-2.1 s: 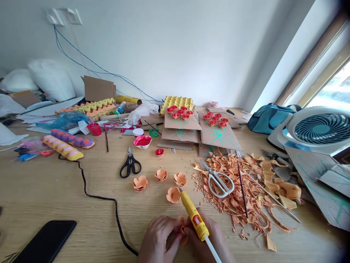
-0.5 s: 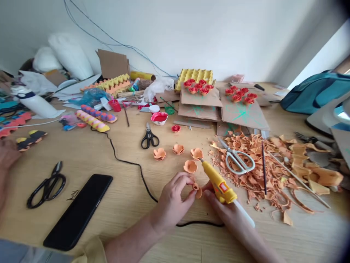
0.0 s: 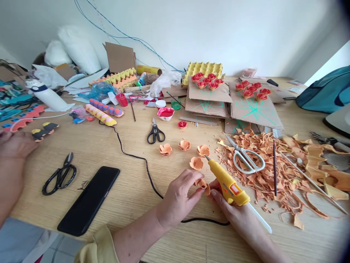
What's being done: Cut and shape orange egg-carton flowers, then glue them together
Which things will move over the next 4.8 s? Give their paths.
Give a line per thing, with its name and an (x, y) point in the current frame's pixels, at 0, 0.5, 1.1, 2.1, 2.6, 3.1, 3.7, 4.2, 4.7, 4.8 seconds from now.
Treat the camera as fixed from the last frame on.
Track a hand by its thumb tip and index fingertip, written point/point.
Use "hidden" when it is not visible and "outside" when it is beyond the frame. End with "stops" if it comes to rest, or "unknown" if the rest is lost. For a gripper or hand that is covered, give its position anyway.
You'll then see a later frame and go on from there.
yellow hot glue gun: (228, 184) (236, 197) (219, 202) (221, 201) (221, 201) (220, 200) (221, 200) (229, 194) (237, 187) (233, 189)
orange egg-carton flower bud: (203, 186) (195, 176) (187, 174) (189, 173) (189, 173) (189, 172) (190, 172) (190, 172) (210, 196) (210, 198)
left hand: (199, 187)/(205, 182) (195, 180)/(200, 176) (186, 178)/(192, 173) (192, 176)/(195, 171) (192, 176)/(197, 170) (191, 175)/(196, 170) (192, 176)/(197, 170) (191, 176)/(195, 171) (207, 198)/(208, 197) (209, 200)/(208, 199)
right hand: (211, 190)/(210, 192) (217, 199)/(215, 199) (207, 208)/(208, 214) (210, 205)/(213, 212) (210, 205)/(211, 209) (209, 205)/(213, 211) (211, 205)/(215, 214) unknown

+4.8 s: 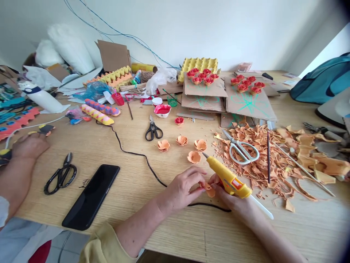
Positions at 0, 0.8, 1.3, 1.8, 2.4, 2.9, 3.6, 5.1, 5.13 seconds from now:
yellow hot glue gun: (228, 179) (220, 181) (219, 181) (218, 180) (242, 168) (240, 172) (240, 172) (227, 176) (227, 176)
orange egg-carton flower bud: (207, 188) (206, 186) (206, 186) (205, 185) (203, 186) (203, 186) (203, 184) (205, 176) (205, 176)
left hand: (206, 190)/(205, 189) (201, 185)/(209, 184) (203, 186)/(208, 184) (204, 192)/(204, 188) (204, 191)/(207, 189) (204, 190)/(208, 189) (204, 190)/(206, 188) (210, 181)/(202, 178) (210, 182)/(202, 178)
right hand: (212, 183)/(214, 187) (210, 186)/(211, 187) (209, 187)/(210, 186) (209, 186)/(210, 187) (224, 173)/(225, 174) (225, 174)/(225, 176) (230, 178)/(224, 177) (210, 187)/(212, 185) (209, 188)/(212, 185)

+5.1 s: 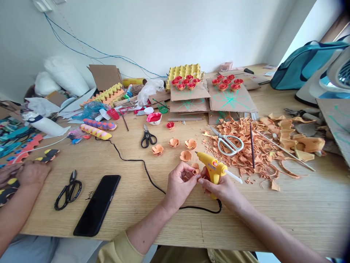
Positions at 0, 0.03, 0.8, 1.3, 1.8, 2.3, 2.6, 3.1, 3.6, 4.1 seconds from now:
yellow hot glue gun: (213, 167) (212, 167) (210, 168) (217, 165) (216, 166) (218, 164) (218, 164) (226, 165) (214, 168) (215, 168)
orange egg-carton flower bud: (195, 171) (195, 171) (195, 172) (197, 173) (201, 177) (204, 178) (204, 177) (200, 179) (203, 181) (205, 180)
left hand: (200, 175)/(193, 173) (200, 175)/(193, 173) (199, 176)/(193, 174) (201, 177)/(196, 174) (206, 183)/(199, 179) (204, 183)/(199, 174) (203, 182)/(200, 178) (199, 182)/(201, 181) (203, 185)/(202, 182) (203, 183)/(203, 181)
right hand: (197, 179)/(202, 178) (197, 180)/(202, 178) (195, 180)/(201, 179) (205, 172)/(206, 175) (204, 175)/(206, 175) (207, 176)/(207, 175) (206, 177)/(206, 175) (208, 173)/(212, 172) (207, 183)/(212, 180) (209, 180)/(211, 180)

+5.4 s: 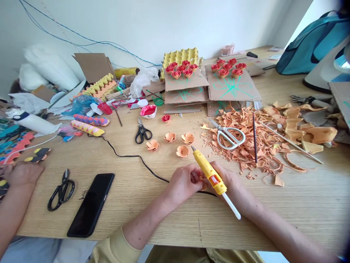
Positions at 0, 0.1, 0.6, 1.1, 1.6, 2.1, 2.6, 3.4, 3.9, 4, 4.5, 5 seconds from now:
yellow hot glue gun: (210, 172) (210, 173) (210, 171) (210, 171) (210, 171) (210, 170) (211, 170) (223, 162) (229, 157) (228, 157) (224, 159) (221, 160)
left hand: (202, 186)/(201, 181) (203, 185)/(201, 180) (191, 177)/(194, 174) (199, 192)/(196, 190) (198, 189)/(202, 192) (164, 165)/(166, 176) (176, 166)/(178, 167) (185, 171)/(181, 176) (181, 168)/(185, 177) (185, 170)/(187, 175) (204, 189)/(205, 174) (210, 192)/(207, 174)
right hand: (203, 180)/(208, 180) (203, 181)/(207, 180) (203, 181)/(205, 178) (203, 183)/(205, 178) (203, 181)/(206, 177) (204, 181)/(205, 177) (204, 182)/(206, 177) (207, 172)/(207, 171) (211, 166)/(215, 166) (210, 166)/(215, 168) (208, 168)/(212, 171) (208, 172)/(211, 175)

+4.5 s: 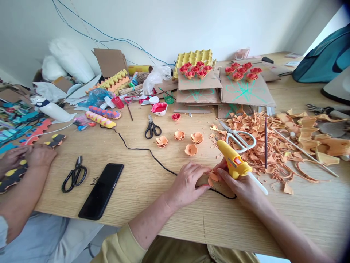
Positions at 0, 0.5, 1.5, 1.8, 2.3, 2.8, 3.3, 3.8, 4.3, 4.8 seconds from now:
yellow hot glue gun: (234, 160) (231, 161) (234, 167) (232, 167) (235, 169) (237, 167) (235, 166) (260, 154) (245, 159) (232, 168)
orange egg-carton flower bud: (213, 178) (210, 178) (207, 179) (205, 178) (196, 169) (206, 177) (203, 175) (186, 161) (197, 169) (200, 171)
left hand: (210, 188)/(212, 173) (216, 192)/(214, 174) (215, 189)/(210, 177) (210, 185)/(207, 175) (202, 175)/(200, 165) (211, 186)/(209, 173) (205, 181)/(205, 173) (190, 165)/(186, 157) (201, 174)/(199, 164) (201, 174)/(202, 167)
right hand: (217, 168)/(220, 171) (217, 171)/(219, 174) (212, 178)/(218, 179) (214, 177)/(216, 178) (221, 179)/(221, 182) (215, 174)/(217, 172) (216, 172)/(221, 175) (239, 157)/(243, 161) (225, 164)/(228, 168) (214, 175)/(217, 180)

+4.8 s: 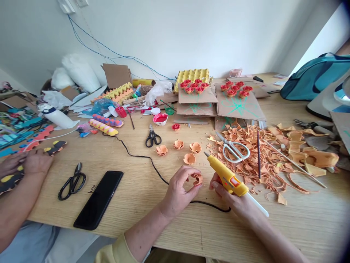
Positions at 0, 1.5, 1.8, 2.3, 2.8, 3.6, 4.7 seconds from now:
yellow hot glue gun: (227, 177) (221, 191) (219, 193) (219, 196) (223, 194) (223, 194) (225, 175)
orange egg-carton flower bud: (198, 180) (190, 173) (190, 173) (190, 173) (189, 173) (190, 175) (197, 180)
left hand: (199, 183)/(200, 175) (191, 177)/(193, 169) (192, 176)/(193, 169) (193, 176)/(192, 170) (190, 177)/(191, 170) (193, 178)/(193, 170) (200, 185)/(198, 176)
right hand: (211, 184)/(214, 189) (211, 194)/(215, 203) (210, 193)/(219, 204) (213, 196)/(219, 203) (213, 193)/(223, 203) (212, 195)/(220, 204) (211, 183)/(216, 187)

